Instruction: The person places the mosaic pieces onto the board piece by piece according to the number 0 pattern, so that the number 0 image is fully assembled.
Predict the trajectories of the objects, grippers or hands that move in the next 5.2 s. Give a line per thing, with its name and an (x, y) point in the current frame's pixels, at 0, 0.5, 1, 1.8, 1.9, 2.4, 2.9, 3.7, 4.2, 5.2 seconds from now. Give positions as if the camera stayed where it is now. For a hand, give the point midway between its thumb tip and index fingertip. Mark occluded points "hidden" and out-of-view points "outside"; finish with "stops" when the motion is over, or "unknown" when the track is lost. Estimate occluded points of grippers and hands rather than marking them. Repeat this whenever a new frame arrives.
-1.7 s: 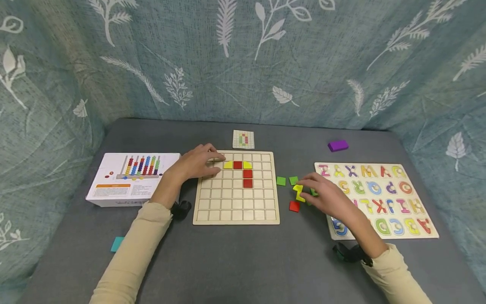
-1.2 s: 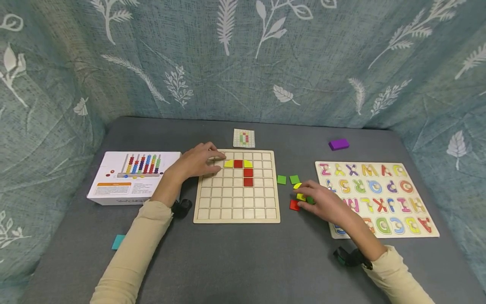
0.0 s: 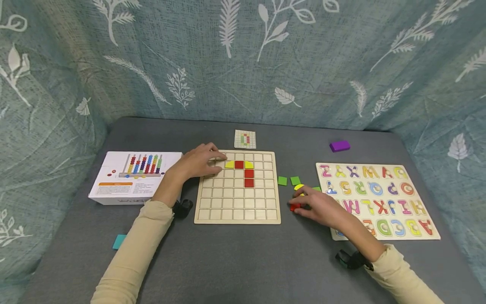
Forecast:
red square mosaic tile: (295, 207) (293, 209) (293, 209) (293, 210) (293, 209) (293, 209) (272, 197) (250, 194) stops
right hand: (281, 206) (280, 209) (280, 210) (279, 210) (279, 210) (279, 210) (259, 203) (236, 196) (244, 199) (289, 192)

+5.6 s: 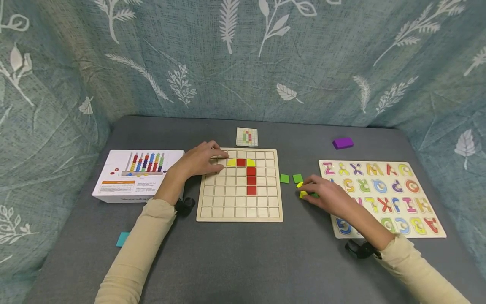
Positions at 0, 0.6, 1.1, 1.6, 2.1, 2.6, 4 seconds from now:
yellow quarter-circle mosaic tile: (304, 194) (303, 195) (299, 196) (299, 200) (297, 201) (296, 201) hidden
right hand: (289, 194) (287, 196) (288, 201) (285, 200) (282, 200) (281, 200) (235, 205)

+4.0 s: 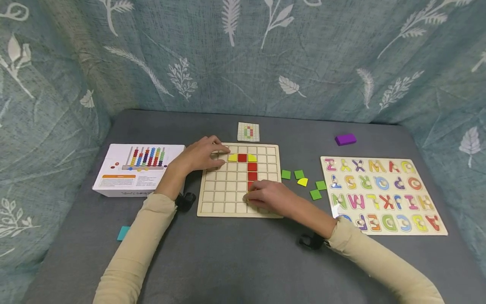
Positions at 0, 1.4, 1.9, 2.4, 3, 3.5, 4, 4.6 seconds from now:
right hand: (239, 200) (242, 202) (273, 184) stops

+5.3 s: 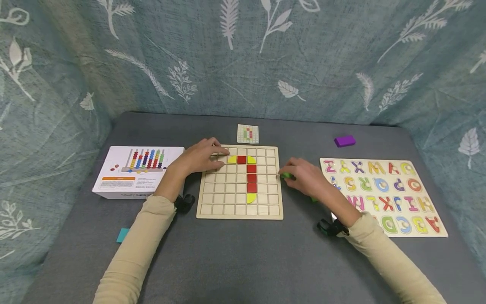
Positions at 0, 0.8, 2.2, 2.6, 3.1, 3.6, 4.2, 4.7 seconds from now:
green square mosaic tile: (286, 176) (242, 199) hidden (242, 197) stops
right hand: (270, 178) (231, 201) (229, 202) (229, 203) (268, 182) (289, 183) (288, 188) (286, 192)

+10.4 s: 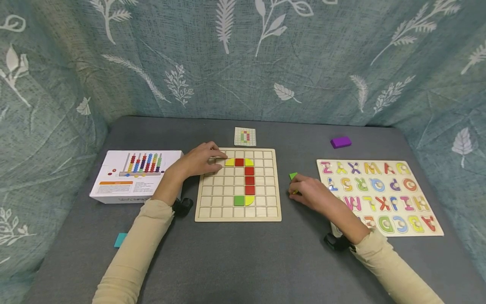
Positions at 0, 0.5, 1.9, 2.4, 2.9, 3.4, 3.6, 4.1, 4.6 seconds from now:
yellow quarter-circle mosaic tile: (292, 192) (294, 191) (230, 199) (228, 200) (227, 199) (227, 201) (228, 200) (228, 200) hidden
right hand: (279, 195) (279, 196) (218, 203) (221, 204) (219, 204) (220, 214) (228, 209) (231, 208) (220, 202)

